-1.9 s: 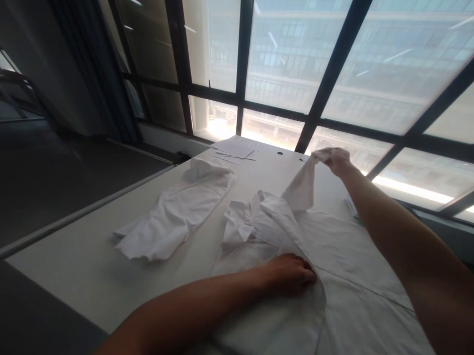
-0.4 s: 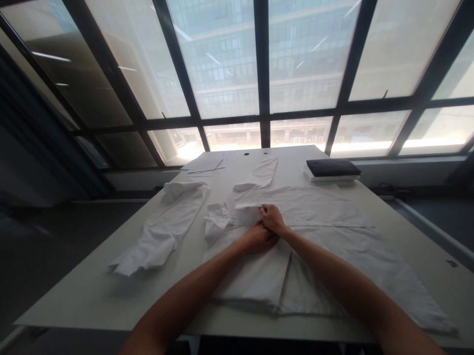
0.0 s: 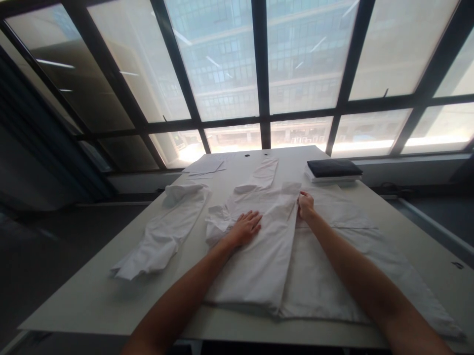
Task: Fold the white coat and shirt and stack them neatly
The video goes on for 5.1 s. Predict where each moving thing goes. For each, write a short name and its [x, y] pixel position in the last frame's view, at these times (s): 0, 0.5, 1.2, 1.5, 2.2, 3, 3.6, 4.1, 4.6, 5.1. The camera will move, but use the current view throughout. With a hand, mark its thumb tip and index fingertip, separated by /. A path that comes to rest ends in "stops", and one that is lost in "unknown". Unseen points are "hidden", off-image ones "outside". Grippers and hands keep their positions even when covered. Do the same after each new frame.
left hand: [259, 225]/[262, 216] [260, 225]/[262, 216] [283, 260]/[294, 245] [259, 222]/[263, 215] [265, 252]/[275, 235] [274, 227]/[277, 215] [281, 241]/[286, 224] [281, 238]/[282, 220] [283, 244]/[286, 225] [290, 266]/[299, 240]
right hand: [293, 192]/[294, 191] [300, 195]/[304, 188] [283, 204]/[284, 195] [297, 192]/[299, 188] [269, 263]/[259, 249] [269, 221]/[265, 212] [288, 201]/[289, 193] [274, 214]/[268, 207] [285, 204]/[284, 196] [286, 203]/[285, 196]

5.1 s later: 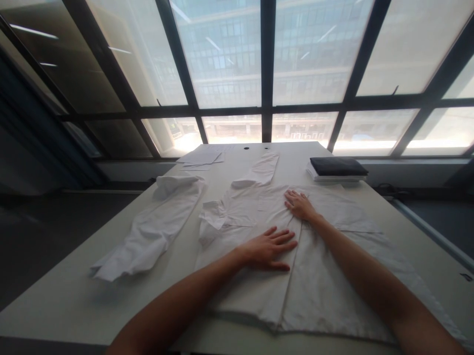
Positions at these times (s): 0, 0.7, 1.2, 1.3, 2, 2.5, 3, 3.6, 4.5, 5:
left hand: [290, 272]/[300, 244] [285, 247]/[292, 245] [277, 231]/[281, 236] [274, 228]/[279, 236] [274, 226]/[276, 239] [276, 229]/[277, 240] [280, 232]/[280, 240] [286, 251]/[295, 235] stops

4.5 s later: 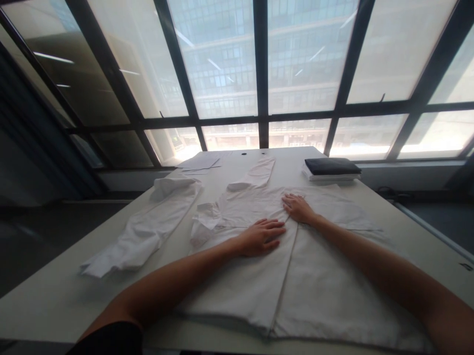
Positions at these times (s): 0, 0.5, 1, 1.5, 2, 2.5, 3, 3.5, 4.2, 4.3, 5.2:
right hand: [284, 206]/[281, 199] [284, 206]/[281, 199] [284, 203]/[285, 195] [281, 208]/[276, 199] [279, 211]/[276, 202] [280, 207]/[279, 198] [283, 207]/[281, 199] [276, 215]/[268, 209] [279, 210]/[275, 203] [276, 213]/[270, 207] [283, 208]/[277, 199]

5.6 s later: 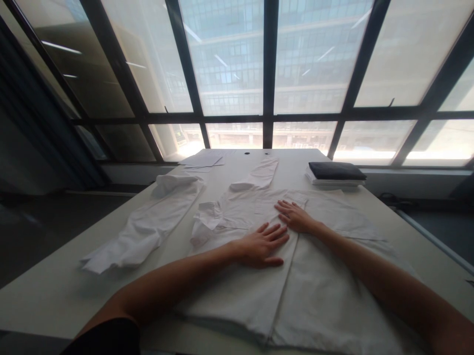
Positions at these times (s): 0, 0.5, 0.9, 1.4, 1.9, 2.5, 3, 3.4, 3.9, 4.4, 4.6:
left hand: [283, 266]/[292, 237] [287, 275]/[299, 246] unknown
right hand: [280, 215]/[275, 205] [283, 211]/[283, 202] [286, 210]/[287, 201] [282, 212]/[282, 202] [287, 207]/[289, 199] [281, 213]/[279, 202] [284, 210]/[282, 201] [289, 207]/[288, 200] [278, 220]/[270, 210] [283, 210]/[283, 201] [277, 219]/[269, 210]

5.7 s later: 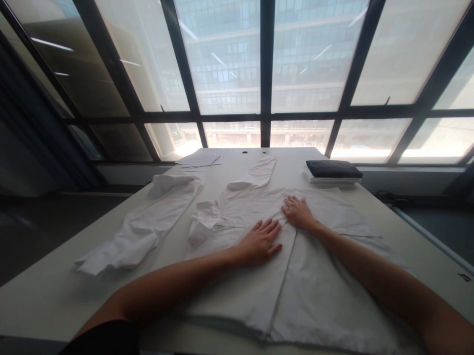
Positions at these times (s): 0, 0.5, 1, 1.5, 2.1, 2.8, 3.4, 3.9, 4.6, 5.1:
right hand: [283, 208]/[283, 200] [277, 215]/[271, 206] [293, 200]/[294, 194] [318, 195]/[321, 193] [296, 201]/[298, 195] [329, 196]/[332, 193] [321, 193]/[324, 189] [323, 194]/[325, 193] [283, 213]/[277, 202] [284, 212]/[279, 202]

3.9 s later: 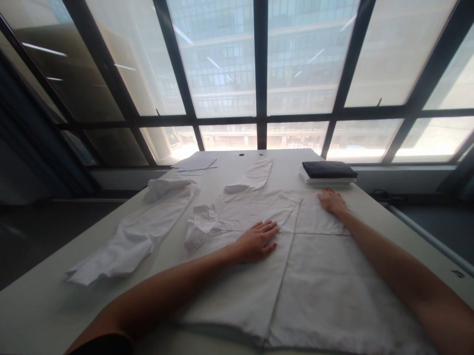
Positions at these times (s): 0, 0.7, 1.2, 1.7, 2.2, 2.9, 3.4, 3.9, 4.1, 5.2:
white coat: [290, 254] [290, 254] [290, 254] [290, 254] [290, 254] [288, 254] [288, 254] [289, 251] [290, 250] [281, 248]
left hand: [277, 246]/[282, 229] [280, 259]/[286, 235] unknown
right hand: [319, 194]/[321, 194] [280, 215]/[274, 204] [281, 214]/[276, 204] [282, 214]/[276, 204] [281, 214]/[276, 204] [281, 213]/[276, 204] [281, 212]/[276, 204] [281, 212]/[276, 203] [279, 202]/[275, 195] [252, 166]/[252, 165]

